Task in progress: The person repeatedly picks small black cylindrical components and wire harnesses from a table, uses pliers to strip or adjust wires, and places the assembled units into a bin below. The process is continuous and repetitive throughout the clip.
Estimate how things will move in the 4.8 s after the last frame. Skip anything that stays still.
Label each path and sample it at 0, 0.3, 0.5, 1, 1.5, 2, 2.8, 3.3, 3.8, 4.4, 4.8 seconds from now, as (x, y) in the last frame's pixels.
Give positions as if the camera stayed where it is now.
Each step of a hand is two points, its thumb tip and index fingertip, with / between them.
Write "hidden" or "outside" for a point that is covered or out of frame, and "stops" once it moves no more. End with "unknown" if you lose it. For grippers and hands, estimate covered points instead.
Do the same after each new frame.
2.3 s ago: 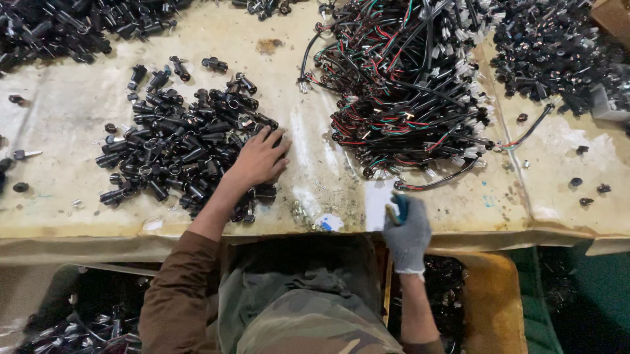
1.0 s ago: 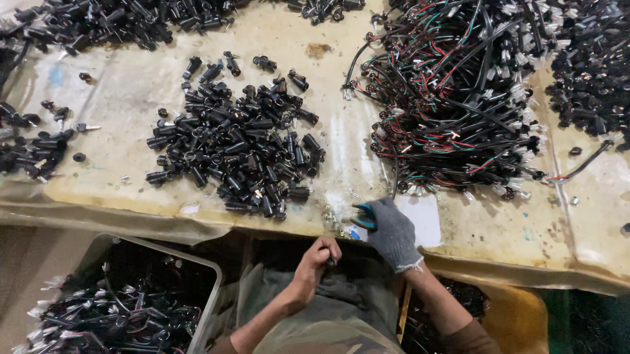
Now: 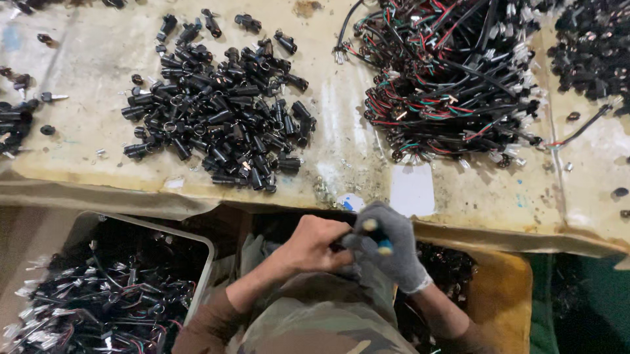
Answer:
blue-handled pliers: (377, 237) (420, 255) (410, 261) (400, 204) (429, 107) (353, 195) (405, 225) (397, 223) (397, 229) (362, 233) (424, 236)
black cylindrical lock barrel: (338, 244) (355, 293) (347, 287) (333, 280) (310, 266) (288, 253) stops
black wire harness with white plug: hidden hidden hidden (346, 282) (332, 262) stops
black cylindrical lock barrel: (306, 129) (306, 129) (306, 129) (306, 129) (306, 129) (311, 145) (319, 240) (318, 217) (328, 226) (329, 245) (359, 281)
black wire harness with white plug: hidden hidden hidden hidden hidden (411, 162) (371, 220) (373, 178) (380, 178) (359, 185) (370, 215)
left hand: (351, 256)/(345, 241) (369, 308)/(369, 287) (367, 299)/(367, 282) (345, 297)/(355, 286) (302, 242)/(302, 238) (323, 154)/(311, 136) (333, 252)/(333, 244) (324, 228)/(337, 213) (338, 240)/(342, 226) (342, 252)/(336, 240) (367, 290)/(364, 277)
right hand: (350, 240)/(362, 234) (427, 263)/(401, 279) (404, 264)/(387, 279) (375, 212)/(381, 225) (413, 108)/(418, 103) (345, 203)/(357, 185) (372, 217)/(378, 212) (370, 222)/(375, 217) (367, 224)/(372, 220) (341, 239)/(349, 229) (439, 237)/(407, 256)

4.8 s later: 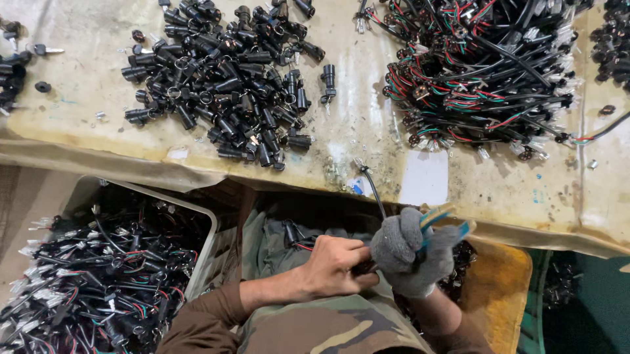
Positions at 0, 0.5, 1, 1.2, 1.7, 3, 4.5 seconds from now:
blue-handled pliers: (436, 228) (467, 163) (572, 96) (479, 121) (357, 162) (374, 221) (404, 76)
black cylindrical lock barrel: (362, 267) (291, 261) (282, 238) (282, 238) (282, 238) hidden hidden
black wire harness with white plug: (378, 200) (340, 273) (329, 255) (329, 255) (329, 255) hidden hidden
black cylindrical lock barrel: (329, 77) (329, 77) (329, 77) (326, 103) (320, 169) (338, 231) hidden
black wire harness with white plug: hidden hidden (536, 57) (501, 51) (376, 111) (332, 183) (332, 255)
left hand: (369, 275)/(366, 262) (307, 280)/(321, 268) (319, 192)/(312, 188) (345, 78)/(320, 68) (309, 152)/(330, 158) (352, 240)/(346, 226) (319, 81)/(319, 83)
right hand: (454, 231)/(416, 247) (453, 133)/(448, 141) (577, 77)/(559, 83) (462, 128)/(455, 132) (360, 168)/(361, 154) (351, 224)/(358, 217) (395, 75)/(411, 64)

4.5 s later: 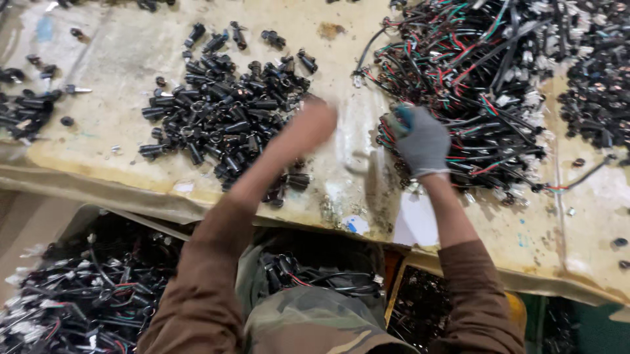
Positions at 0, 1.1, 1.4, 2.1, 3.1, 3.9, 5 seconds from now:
blue-handled pliers: (401, 120) (364, 208) (372, 203) (376, 260) (459, 198) (426, 157) (374, 186)
black cylindrical lock barrel: hidden (335, 227) (353, 265) (340, 257) (290, 297) hidden hidden
black wire harness with white plug: hidden (417, 162) (422, 159) (373, 203) (326, 315) (336, 296) (336, 296)
left hand: (323, 120)/(323, 122) (351, 249)/(343, 221) (366, 293)/(360, 264) (354, 275)/(354, 256) (299, 313)/(318, 303) (312, 145)/(302, 126) (302, 211)/(321, 210)
right hand: (392, 119)/(406, 110) (365, 217)/(368, 197) (370, 208)/(374, 200) (354, 250)/(364, 243) (434, 178)/(438, 184) (405, 171)/(407, 166) (377, 193)/(386, 186)

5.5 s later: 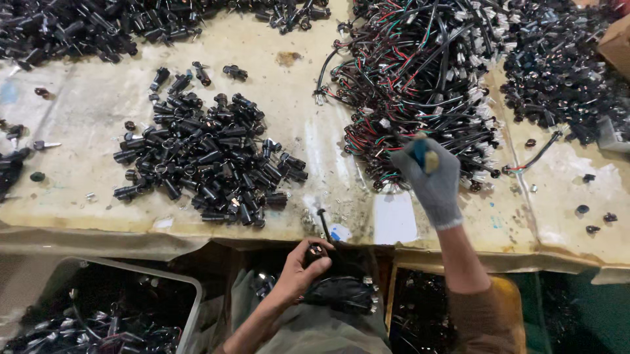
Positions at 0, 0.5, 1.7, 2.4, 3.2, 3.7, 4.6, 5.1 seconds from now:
blue-handled pliers: (422, 152) (340, 256) (345, 253) (336, 265) (544, 305) (355, 210) (353, 227) (414, 250)
black cylindrical lock barrel: (315, 254) (314, 266) hidden hidden hidden hidden hidden hidden
black wire harness with white plug: (326, 230) (304, 221) (327, 303) (317, 304) (322, 301) (322, 301) hidden hidden
black cylindrical lock barrel: hidden (301, 170) (301, 170) (301, 170) (301, 170) (304, 184) (310, 213) (327, 245)
black wire harness with white plug: hidden hidden hidden hidden (511, 202) (386, 186) (391, 195) (376, 214)
left hand: (327, 259)/(328, 252) (327, 283)/(326, 265) (287, 323)/(301, 307) (294, 325)/(301, 309) (286, 252)/(288, 238) (309, 176)/(314, 173) (295, 225)/(311, 206) (323, 231)/(331, 241)
right hand: (392, 155)/(401, 156) (319, 264)/(328, 249) (335, 254)/(355, 260) (328, 274)/(344, 271) (520, 274)/(531, 264) (348, 224)/(352, 205) (358, 228)/(361, 217) (389, 241)/(394, 247)

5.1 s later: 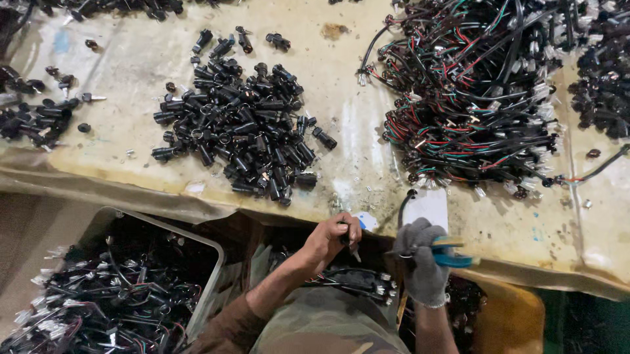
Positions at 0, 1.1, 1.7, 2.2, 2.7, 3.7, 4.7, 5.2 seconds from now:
blue-handled pliers: (440, 254) (437, 263) (471, 125) (422, 178) (438, 186) (522, 194) (369, 199) (382, 251)
black cylindrical lock barrel: (346, 237) (358, 301) (303, 267) (340, 285) (291, 306) hidden hidden hidden
black wire harness with white plug: (403, 211) (375, 228) (343, 226) (372, 236) (356, 338) (346, 287) hidden hidden
black cylindrical lock barrel: (324, 139) (324, 139) (324, 139) (324, 139) (324, 139) (324, 139) (360, 239) (355, 252)
black wire harness with white plug: hidden hidden hidden hidden hidden (436, 223) (412, 152) (340, 188)
left hand: (343, 222)/(350, 233) (373, 311)/(381, 297) (324, 272)/(327, 266) (362, 295)/(362, 285) (307, 321)/(314, 319) (325, 253)/(332, 237) (365, 249)/(358, 228) (362, 269)/(362, 254)
right hand: (413, 242)/(418, 248) (442, 272)/(409, 281) (451, 128)/(481, 125) (416, 178)/(435, 177) (421, 190)/(445, 178) (462, 183)/(456, 170) (369, 208)/(376, 192) (367, 258)/(369, 242)

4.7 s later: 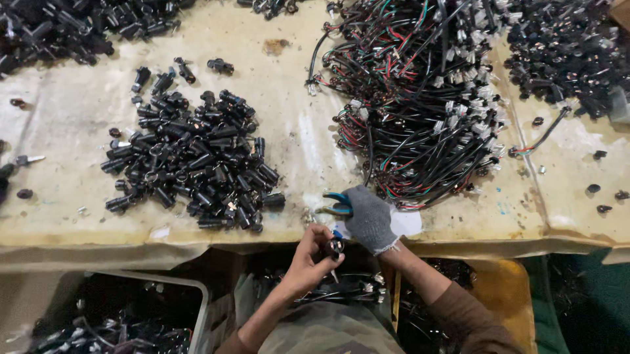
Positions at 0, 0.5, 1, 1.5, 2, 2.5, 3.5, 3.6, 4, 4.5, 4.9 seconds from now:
blue-handled pliers: (339, 205) (353, 258) (405, 263) (406, 241) (430, 124) (394, 170) (387, 170) (385, 175) (391, 169) (368, 186) (330, 206)
black cylindrical lock barrel: (333, 248) (329, 264) (345, 301) (313, 313) hidden hidden hidden hidden hidden hidden hidden
black wire harness with white plug: (369, 152) (295, 207) (321, 241) (328, 263) (317, 278) (323, 284) stops
black cylindrical lock barrel: (274, 201) (274, 201) (274, 201) (274, 201) (274, 201) (270, 192) (283, 261) (288, 266) (283, 275) (304, 264) (308, 282)
black wire harness with white plug: hidden hidden hidden hidden hidden hidden hidden hidden (404, 139) (417, 115) (364, 150)
left hand: (342, 256)/(331, 236) (340, 277)/(338, 263) (356, 310)/(355, 294) (319, 325)/(324, 309) (290, 308)/(294, 280) (279, 199)/(274, 182) (270, 250)/(295, 241) (273, 253)/(298, 250) (284, 265)/(289, 269) (317, 270)/(319, 256) (316, 287)/(328, 269)
right hand: (340, 214)/(344, 196) (341, 268)/(339, 251) (427, 269)/(390, 277) (371, 238)/(377, 239) (400, 131)/(409, 127) (383, 174)/(384, 161) (386, 184)/(380, 161) (382, 190)/(380, 165) (391, 169)/(391, 162) (358, 193)/(360, 181) (341, 212)/(336, 195)

